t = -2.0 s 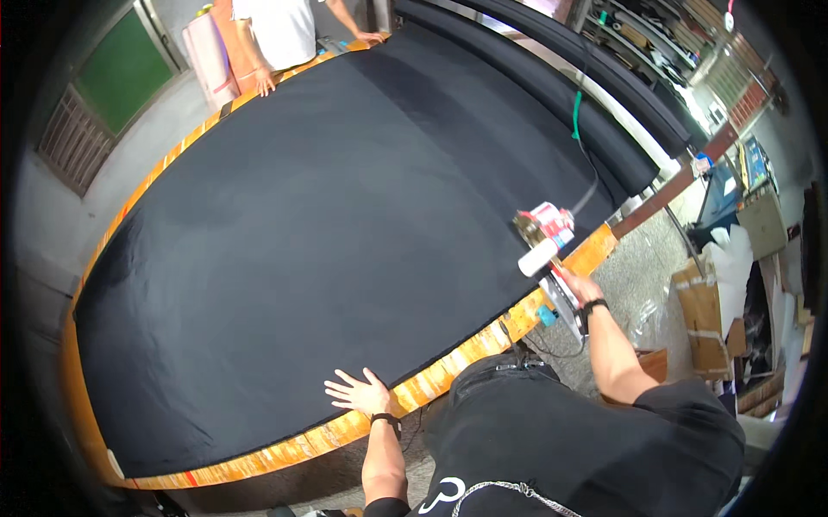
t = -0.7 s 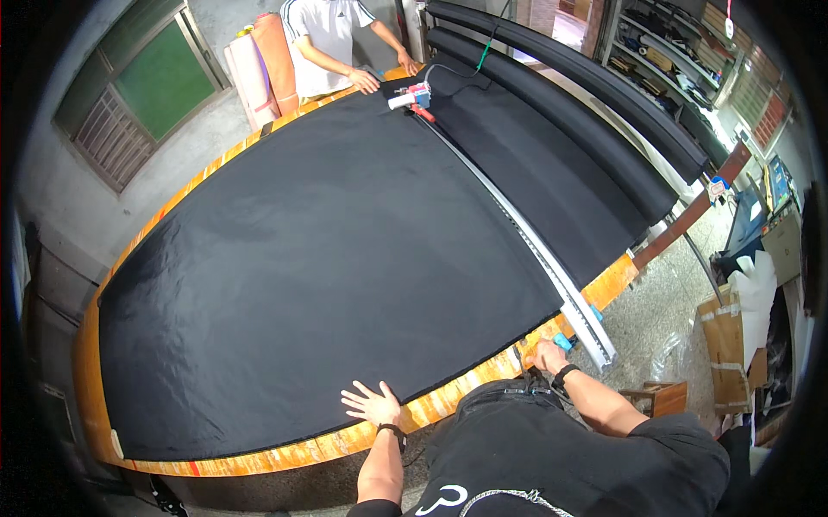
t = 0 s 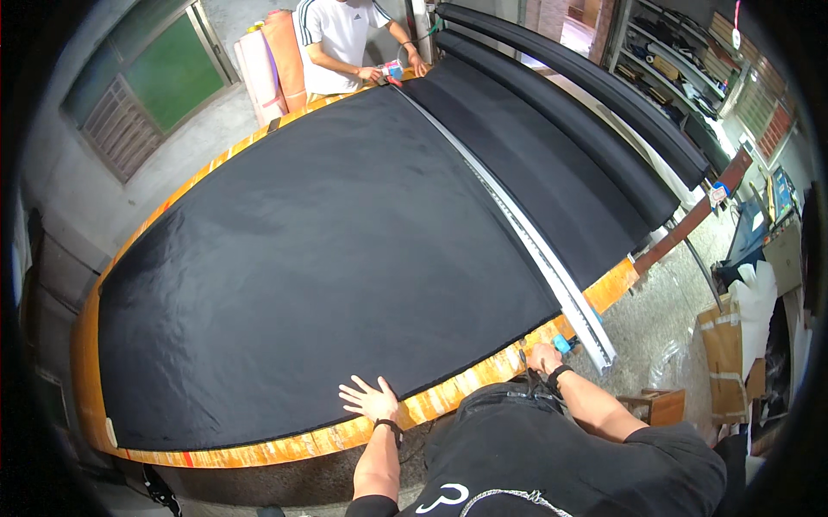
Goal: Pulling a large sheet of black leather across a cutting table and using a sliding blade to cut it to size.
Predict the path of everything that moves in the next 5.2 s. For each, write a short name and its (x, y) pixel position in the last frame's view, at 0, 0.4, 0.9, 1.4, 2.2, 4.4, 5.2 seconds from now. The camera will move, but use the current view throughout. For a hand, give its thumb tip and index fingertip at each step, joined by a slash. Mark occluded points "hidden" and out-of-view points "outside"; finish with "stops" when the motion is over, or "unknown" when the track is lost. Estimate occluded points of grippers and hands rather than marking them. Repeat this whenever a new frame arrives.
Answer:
red and white sliding cloth cutter: (389, 72) (389, 72) (389, 72) (668, 238) (672, 266) hidden hidden
long metal guide rail: (502, 200) (502, 200) (502, 200) (529, 197) (554, 204) (453, 161) hidden
large black leather sheet: (543, 174) (543, 174) (543, 174) (543, 174) (543, 174) (535, 157) (328, 229)
left hand: (380, 380)/(351, 377) (380, 380)/(351, 378) (377, 379)/(350, 377) (373, 373)/(349, 370) (498, 330)/(493, 310) outside/(455, 516) outside
right hand: (528, 358)/(535, 361) (530, 359)/(536, 364) (530, 322)/(532, 329) (578, 324)/(575, 328) (605, 364)/(606, 367) (561, 248)/(562, 252) (389, 361)/(394, 364)

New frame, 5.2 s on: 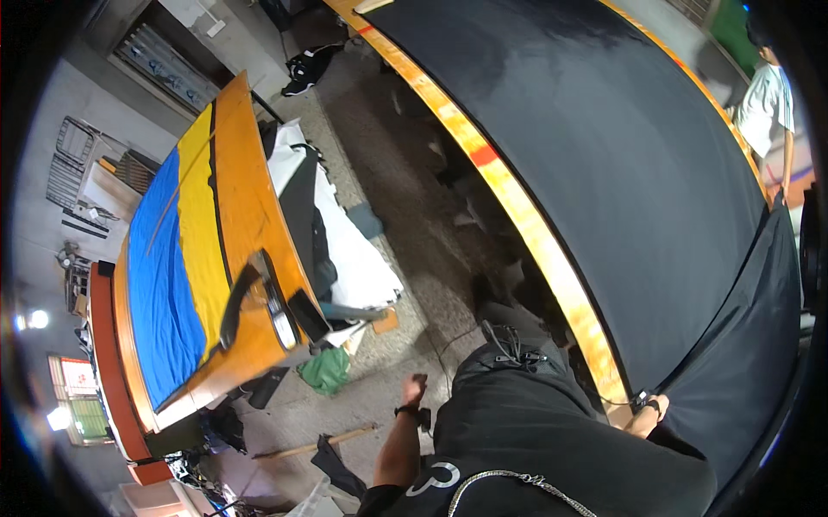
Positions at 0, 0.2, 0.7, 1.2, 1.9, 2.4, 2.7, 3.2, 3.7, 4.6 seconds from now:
large black leather sheet: (744, 349) (749, 313) (702, 216) (614, 91) outside outside outside outside outside (456, 6)
cream rectangular weight: (373, 5) (373, 5) (373, 5) (373, 5) (373, 5) (373, 5) (373, 5) (373, 5) (373, 5) outside
left hand: (425, 373)/(428, 377) (413, 368)/(416, 374) (371, 253)/(369, 257) (305, 108)/(303, 110) (383, 2)/(385, 12) outside outside outside/(375, 2) outside outside
right hand: (647, 403)/(643, 406) (644, 365)/(643, 370) (578, 260)/(582, 268) (524, 105)/(520, 116) (401, 7)/(405, 18) outside/(378, 2) (395, 22)/(388, 22) (389, 20)/(385, 22) (394, 33)/(399, 43) (387, 32)/(388, 38)

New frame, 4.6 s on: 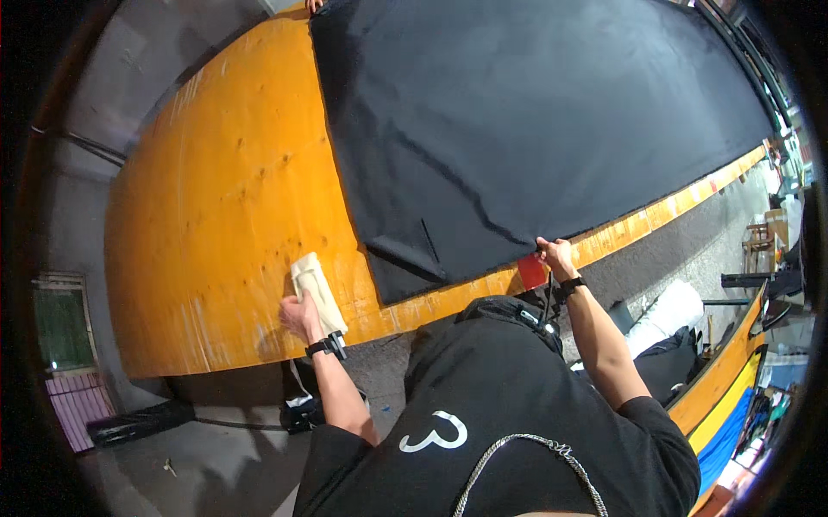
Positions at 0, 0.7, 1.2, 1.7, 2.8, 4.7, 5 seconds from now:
large black leather sheet: (517, 116) (519, 114) (516, 123) (514, 138) stops
left hand: (305, 293)/(296, 301) (386, 240)/(382, 268) (387, 275)/(369, 276) (380, 276)/(369, 283) (385, 291)/(378, 300) (384, 299)/(376, 303) (388, 298)/(381, 303)
right hand: (536, 239)/(542, 240) (543, 229)/(545, 238) (553, 224)/(555, 232) (543, 235)/(550, 239) (536, 239)/(543, 251) stops

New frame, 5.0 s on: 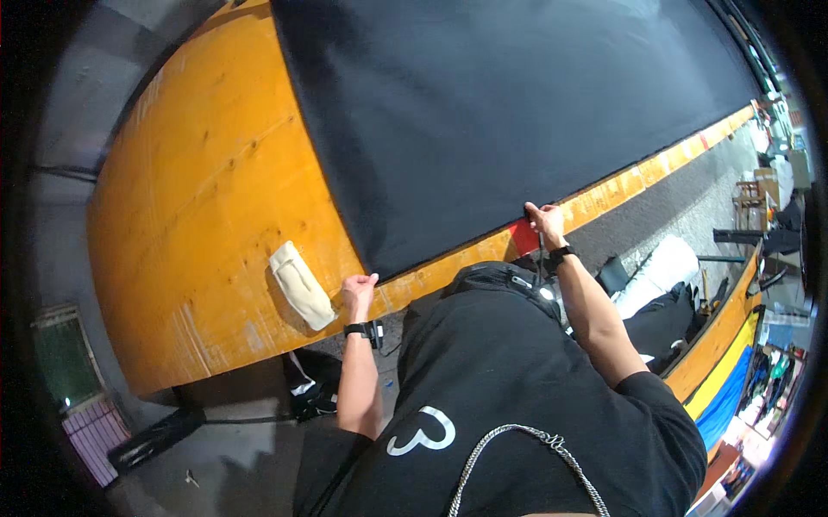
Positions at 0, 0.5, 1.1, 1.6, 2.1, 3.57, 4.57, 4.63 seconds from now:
large black leather sheet: (492, 97) (492, 98) (489, 96) (483, 98) (691, 49) stops
cream rectangular weight: (301, 286) (301, 286) (301, 286) (301, 286) (301, 286) (382, 230) (441, 215) (441, 215)
left hand: (376, 276)/(370, 281) (375, 277)/(368, 283) (371, 282)/(365, 286) (431, 240)/(418, 210) (380, 281)/(354, 264) (377, 244)/(358, 245) unknown
right hand: (526, 203)/(532, 217) (488, 219)/(498, 192) unknown

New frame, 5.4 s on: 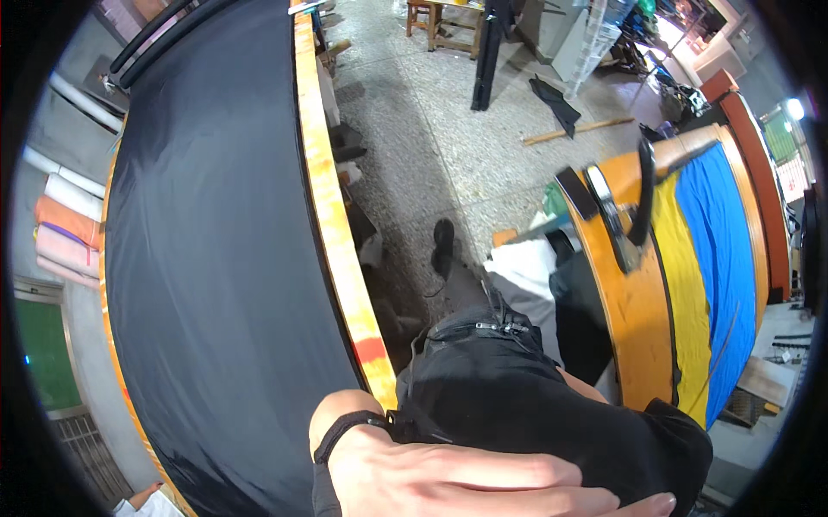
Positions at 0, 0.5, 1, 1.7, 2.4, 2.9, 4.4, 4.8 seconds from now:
roll of black leather: (188, 28) (188, 28) (188, 28) (188, 28) (217, 5) outside stops
left hand: outside/(633, 511) outside outside (307, 55)/(301, 61) (356, 49)/(355, 57) (363, 41)/(364, 48) (368, 72)/(370, 74) (412, 31)/(414, 35)
right hand: (533, 342)/(536, 344) (475, 168)/(477, 174) (447, 83)/(452, 89) outside outside outside outside outside

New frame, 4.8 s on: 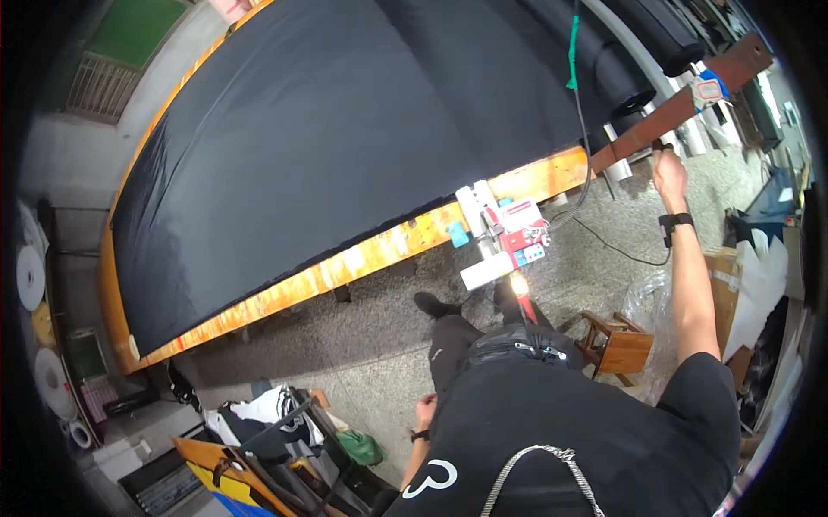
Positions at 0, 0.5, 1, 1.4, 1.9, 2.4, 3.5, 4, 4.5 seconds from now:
large black leather sheet: (323, 136) (323, 136) (323, 136) (323, 136) (323, 136) (295, 177) (279, 198) (276, 194) (288, 193)
left hand: (434, 396)/(432, 395) (428, 398)/(424, 396) (403, 386)/(399, 386) (312, 307)/(298, 299) (326, 317)/(305, 297) (323, 292)/(319, 289) (279, 272)/(287, 277) (282, 275)/(286, 282) (282, 274)/(286, 284)
right hand: (656, 149)/(663, 156) (655, 147)/(660, 154) (661, 178)/(679, 161) (593, 292)/(604, 279) (481, 156)/(491, 145) (503, 147)/(506, 155) (502, 148)/(505, 151) (503, 169)/(503, 172) (508, 188)/(512, 185)

